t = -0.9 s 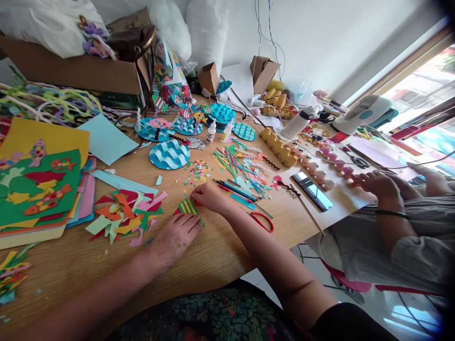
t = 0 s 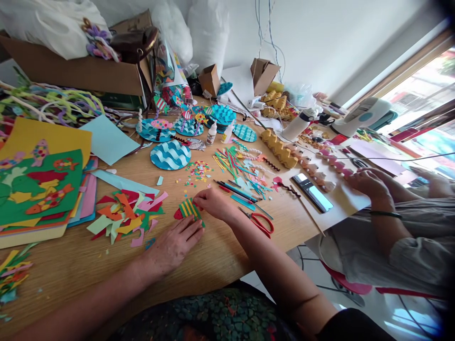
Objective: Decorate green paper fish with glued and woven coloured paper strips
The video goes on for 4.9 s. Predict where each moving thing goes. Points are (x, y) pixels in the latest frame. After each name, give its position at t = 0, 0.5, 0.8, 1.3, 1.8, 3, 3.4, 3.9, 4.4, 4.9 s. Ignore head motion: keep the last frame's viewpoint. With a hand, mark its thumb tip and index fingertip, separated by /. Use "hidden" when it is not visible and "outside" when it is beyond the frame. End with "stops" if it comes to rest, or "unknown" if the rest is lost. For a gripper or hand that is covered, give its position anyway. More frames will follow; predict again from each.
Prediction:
red paper fish with green and yellow stripes: (188, 208) (190, 210) (189, 210) (190, 210) (190, 210) (191, 210) (192, 208) (197, 197) (193, 196) (192, 198)
left hand: (189, 237)/(203, 231) (173, 209)/(189, 202) (170, 212)/(182, 207) (172, 214)/(174, 201) (175, 213)/(175, 201) (174, 213)/(173, 204) (174, 208)/(174, 198) (184, 203)/(184, 198) (183, 197)/(177, 200) (182, 200)/(175, 199)
right hand: (195, 200)/(195, 209) (198, 207)/(198, 216) (193, 209)/(194, 219) (202, 197)/(200, 197) (199, 201)/(198, 200) (196, 201)/(194, 204) (195, 202)/(194, 205) (204, 187)/(205, 191) (201, 190)/(201, 193) (195, 198)/(197, 198)

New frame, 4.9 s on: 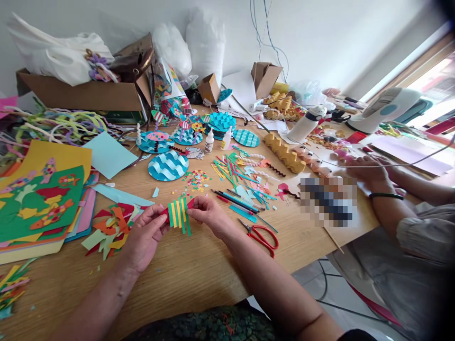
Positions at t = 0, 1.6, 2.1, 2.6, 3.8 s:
red paper fish with green and yellow stripes: (178, 213) (70, 187) (8, 148) (21, 155) hidden
left hand: (169, 215)/(164, 214) (71, 188)/(66, 182) (11, 143)/(9, 141) (28, 136)/(29, 134) (50, 152)/(63, 155)
right hand: (185, 212)/(189, 212) (187, 208)/(187, 204) (193, 203)/(192, 203) (194, 204)/(192, 208) (196, 208)/(201, 213)

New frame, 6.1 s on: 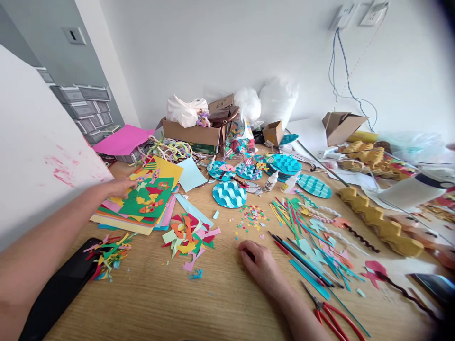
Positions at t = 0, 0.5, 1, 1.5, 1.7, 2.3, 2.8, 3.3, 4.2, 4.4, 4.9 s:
plain green paper fish: hidden hidden (130, 186) (221, 235) (235, 251) (233, 273) (235, 272) (239, 266) stops
right hand: (245, 251)/(238, 255) (245, 252)/(238, 255) (245, 252)/(237, 255) (243, 256)/(238, 256) (241, 264)/(240, 266) (248, 275)/(244, 273) (250, 272)/(248, 264) (255, 278)/(249, 277) (248, 279)/(244, 278) stops

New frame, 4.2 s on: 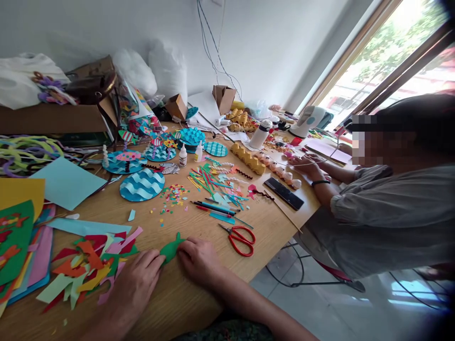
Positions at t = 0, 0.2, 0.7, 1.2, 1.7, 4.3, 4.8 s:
white glue bottle with dark label: (183, 155) (183, 155) (183, 155) (183, 155) (183, 155) (180, 153) (166, 248)
left hand: (158, 266)/(170, 257) (158, 266)/(171, 256) (155, 264)/(171, 252) (157, 265)/(171, 256) (155, 265)/(167, 257) (148, 263)/(156, 245) (166, 236)/(171, 219)
right hand: (181, 254)/(178, 256) (180, 254)/(177, 255) (181, 255)/(176, 257) (204, 194)/(201, 196) (199, 185)/(197, 187) (175, 164)/(180, 160) (172, 240)/(163, 242)

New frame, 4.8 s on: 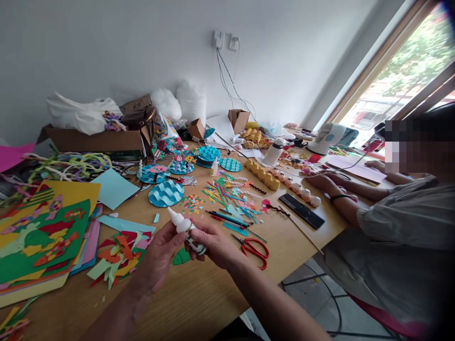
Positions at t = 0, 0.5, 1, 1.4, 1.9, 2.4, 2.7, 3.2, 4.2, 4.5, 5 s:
white glue bottle with dark label: (189, 235) (210, 218) (206, 232) (209, 231) (198, 239) (194, 240) (192, 241) (191, 241) (191, 240) stops
left hand: (188, 229)/(191, 218) (185, 240)/(191, 229) (171, 272)/(183, 264) stops
right hand: (193, 232)/(184, 236) (203, 233)/(213, 217) (201, 242)/(206, 228) (207, 234)/(211, 227) (189, 249)/(194, 234) (186, 249)/(193, 242) (184, 249)/(192, 245) (181, 250)/(190, 247) (181, 248)/(190, 244) stops

